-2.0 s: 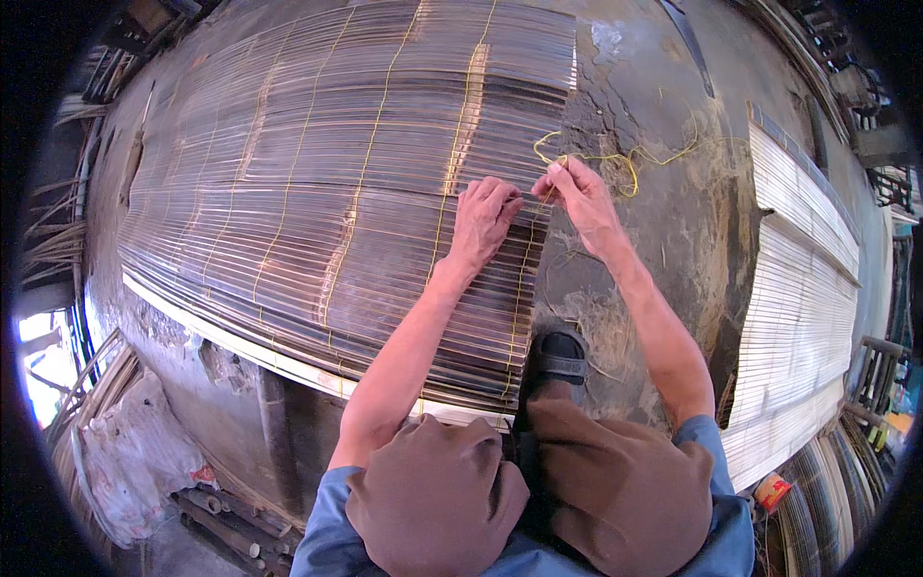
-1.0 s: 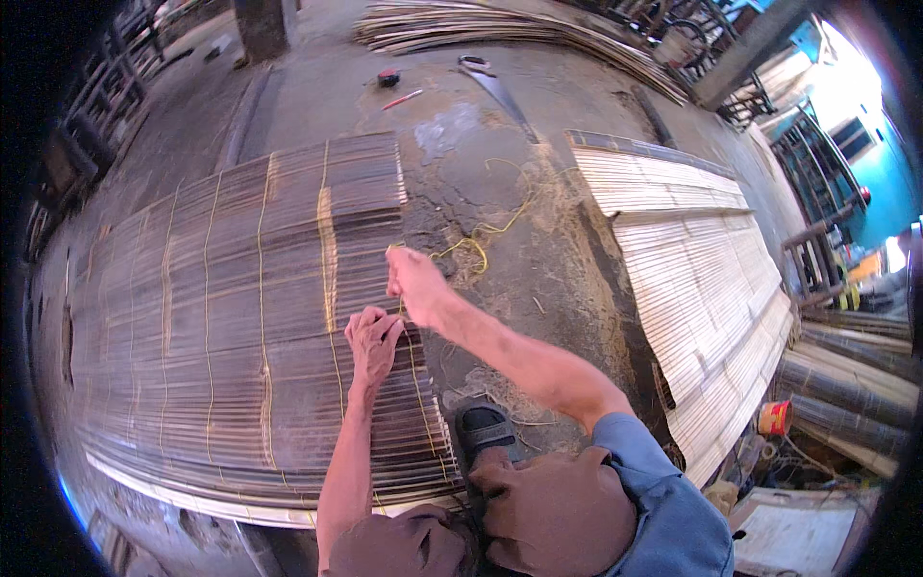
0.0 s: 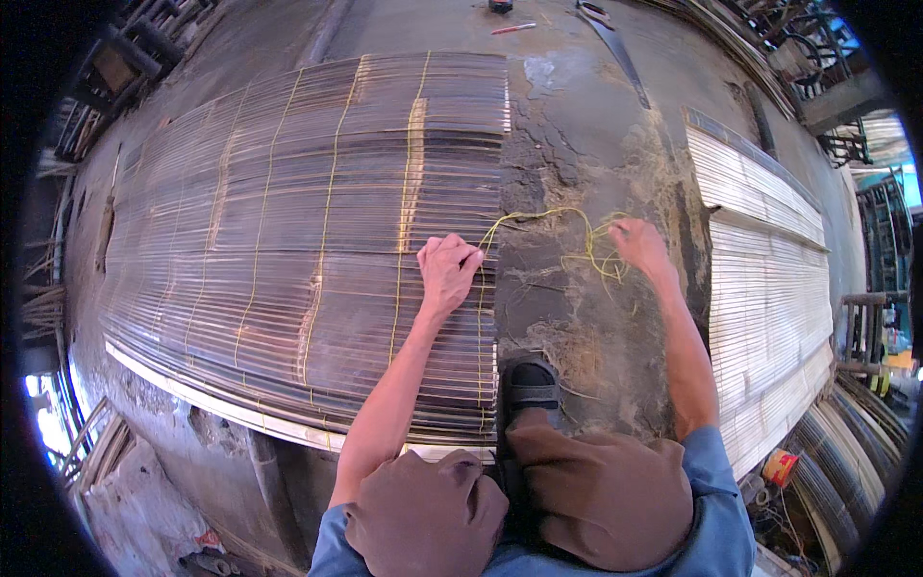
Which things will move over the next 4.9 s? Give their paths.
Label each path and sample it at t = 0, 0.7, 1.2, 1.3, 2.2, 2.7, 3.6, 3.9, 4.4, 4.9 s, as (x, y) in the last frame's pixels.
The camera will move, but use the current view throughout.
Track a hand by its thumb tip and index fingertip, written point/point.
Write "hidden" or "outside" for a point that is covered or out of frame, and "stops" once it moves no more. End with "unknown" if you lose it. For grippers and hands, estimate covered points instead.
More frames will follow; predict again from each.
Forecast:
long yellow string: (584, 224) (585, 214) (607, 208) (608, 220) (550, 232) (535, 173) (527, 246) (562, 195) (564, 198) (569, 205)
left hand: (481, 255)/(477, 258) (508, 240)/(498, 230) (356, 196)/(352, 212) (349, 201)/(346, 224) (550, 180)/(519, 202) (469, 257)/(468, 247) (483, 260)/(483, 257) (484, 256)/(480, 257) (476, 259)/(474, 256) (481, 254)/(477, 249)
right hand: (620, 227)/(621, 225) (566, 187)/(581, 200) (788, 225)/(788, 246) (804, 242)/(802, 257) (525, 275)/(513, 257) (501, 199)/(504, 217) (515, 166)/(510, 185) (547, 244)/(547, 245) (485, 257)/(485, 250) (503, 247)/(512, 251)

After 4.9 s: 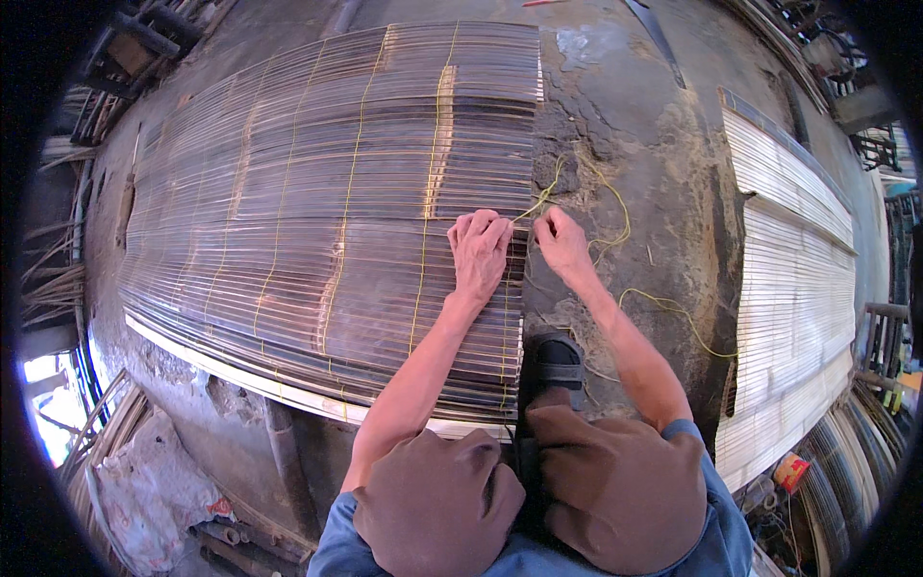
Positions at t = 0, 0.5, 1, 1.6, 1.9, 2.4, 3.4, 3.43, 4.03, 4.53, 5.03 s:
long yellow string: (603, 179) (590, 182) (592, 187) (594, 189) (594, 186) (611, 153) (603, 230) (604, 229) (611, 216) stops
left hand: (511, 225)/(507, 219) (508, 217)/(504, 221) (509, 220)/(505, 222) (511, 222)/(508, 217) (506, 209)/(504, 208) stops
right hand: (534, 219)/(543, 224) (524, 188)/(529, 200) (513, 215)/(507, 216) (543, 214)/(547, 221) (530, 175)/(533, 185) (613, 102)/(603, 107) (514, 205)/(512, 198) (512, 205)/(511, 201) (543, 195)/(544, 207) (518, 169)/(511, 177) (520, 184)/(530, 188)

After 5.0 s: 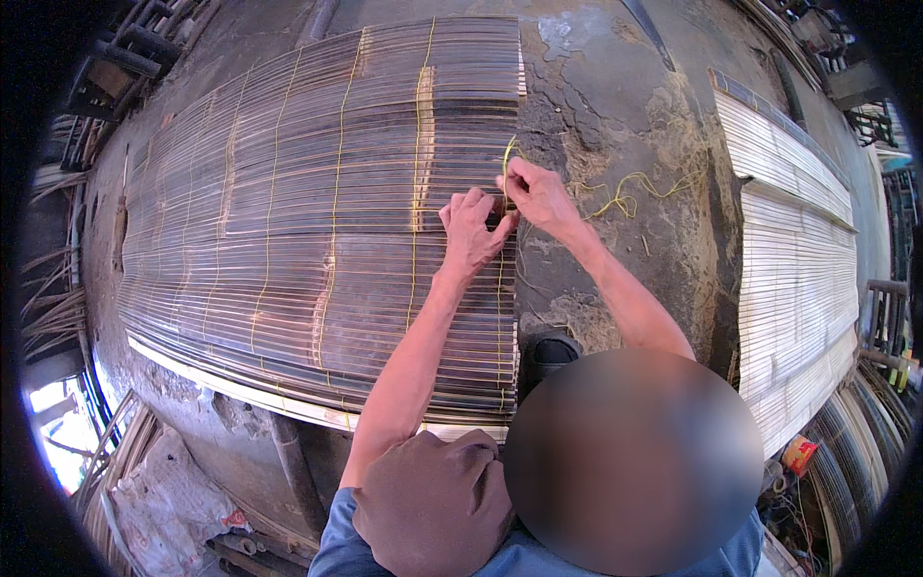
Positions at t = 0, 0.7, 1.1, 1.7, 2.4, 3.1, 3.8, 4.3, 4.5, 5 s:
long yellow string: (606, 206) (607, 210) (605, 207) (605, 205) (597, 197) (602, 198) (596, 192) (597, 198) (585, 169) (670, 94)
left hand: (499, 209)/(497, 208) (496, 196)/(494, 200) (496, 198)/(493, 198) (495, 190)/(492, 191) (494, 190)/(492, 190) (497, 180)/(494, 182) (500, 184)/(496, 184) (495, 173)/(493, 174) (494, 173)/(494, 177) (500, 174)/(498, 180)
right hand: (507, 183)/(518, 186) (502, 159)/(506, 171) (495, 184)/(494, 182) (523, 167)/(526, 176) (495, 173)/(500, 175) (509, 146)/(510, 154) (508, 162)/(513, 163) (520, 147)/(521, 149) (494, 131)/(494, 131) (766, 28)/(750, 28)

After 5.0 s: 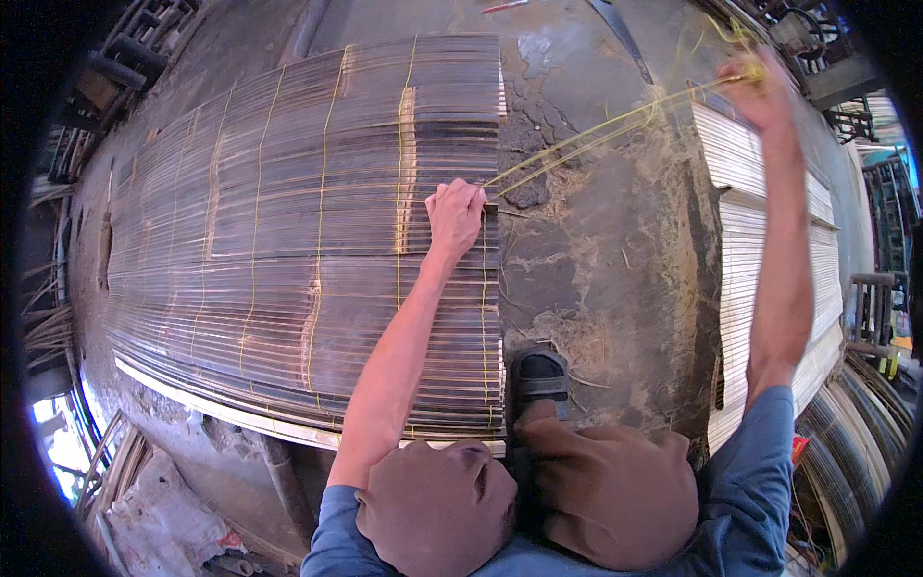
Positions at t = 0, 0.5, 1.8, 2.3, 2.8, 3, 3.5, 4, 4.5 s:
long yellow string: (649, 110) (663, 191) (709, 226) (606, 254) (588, 232) (590, 214) (592, 219) (586, 221) (583, 226)
right hand: (746, 41)/(730, 41) (836, 221)/(843, 206) unknown

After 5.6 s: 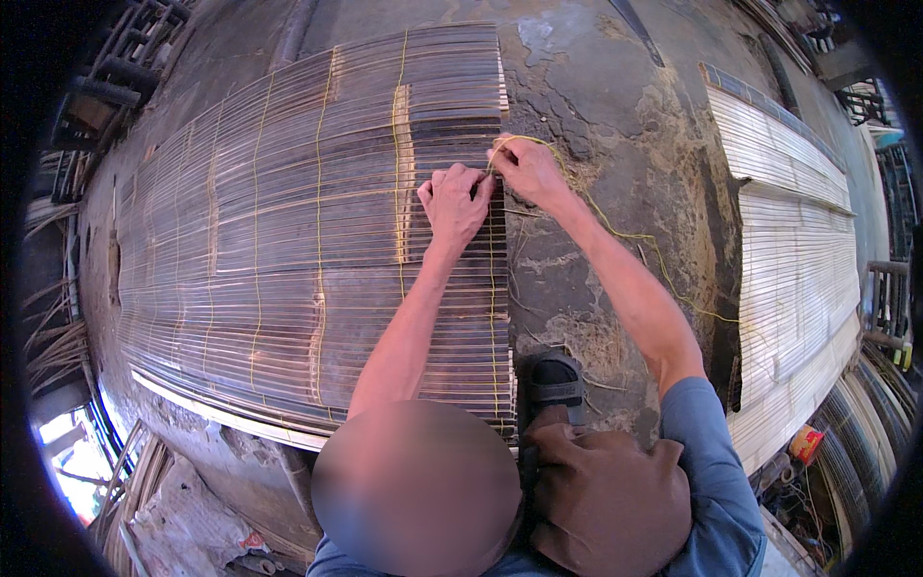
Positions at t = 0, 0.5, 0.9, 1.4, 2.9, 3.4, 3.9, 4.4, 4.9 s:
long yellow string: (598, 213) (605, 188) (588, 189) (586, 195) (724, 54) (698, 165) (592, 214) (701, 200) (616, 262)
left hand: (487, 181)/(480, 183) (480, 169)/(478, 172) (482, 171)/(476, 176) (483, 172)/(479, 174) (486, 163)/(482, 167) stops
right hand: (493, 157)/(502, 161) (501, 144)/(505, 152) (488, 161)/(477, 154) (480, 152)/(490, 151) (815, 30)/(801, 15) unknown

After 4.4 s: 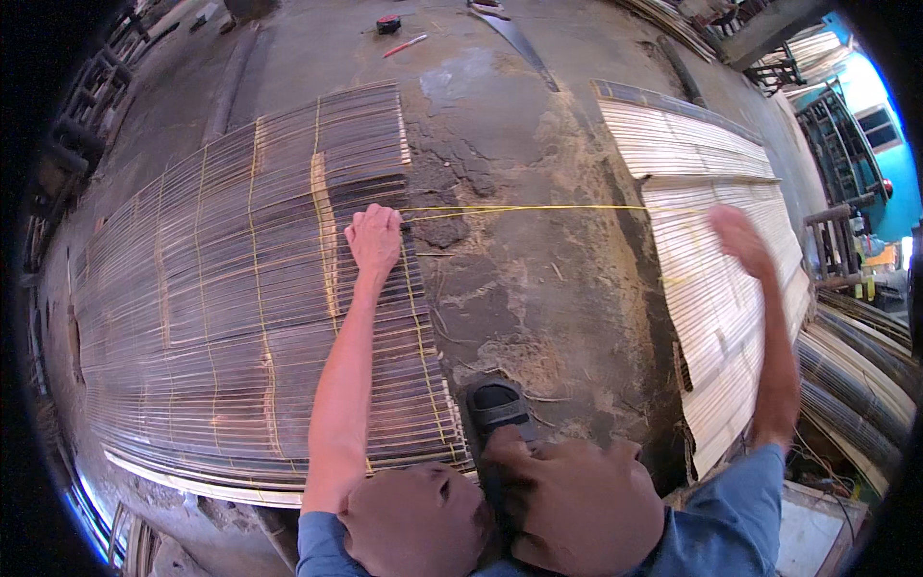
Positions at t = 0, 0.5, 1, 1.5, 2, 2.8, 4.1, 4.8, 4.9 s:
long yellow string: (606, 208) (533, 282) (530, 253) (522, 240) (507, 218) (511, 231) (507, 224) (497, 224) (496, 223)
left hand: (398, 215)/(392, 221) (396, 211)/(392, 218) (398, 213)/(393, 219) (401, 217)/(397, 218) (390, 206)/(388, 209) (396, 207)/(391, 213) (400, 203)/(392, 204) (386, 194)/(385, 200) (386, 195)/(387, 201)
right hand: (716, 222)/(710, 213) (757, 229)/(759, 221) (414, 208)/(413, 200) (404, 197)/(412, 199) (406, 181)/(412, 191) (389, 187)/(401, 188) (398, 184)/(407, 183) (380, 162)/(387, 165) (378, 159)/(384, 163)

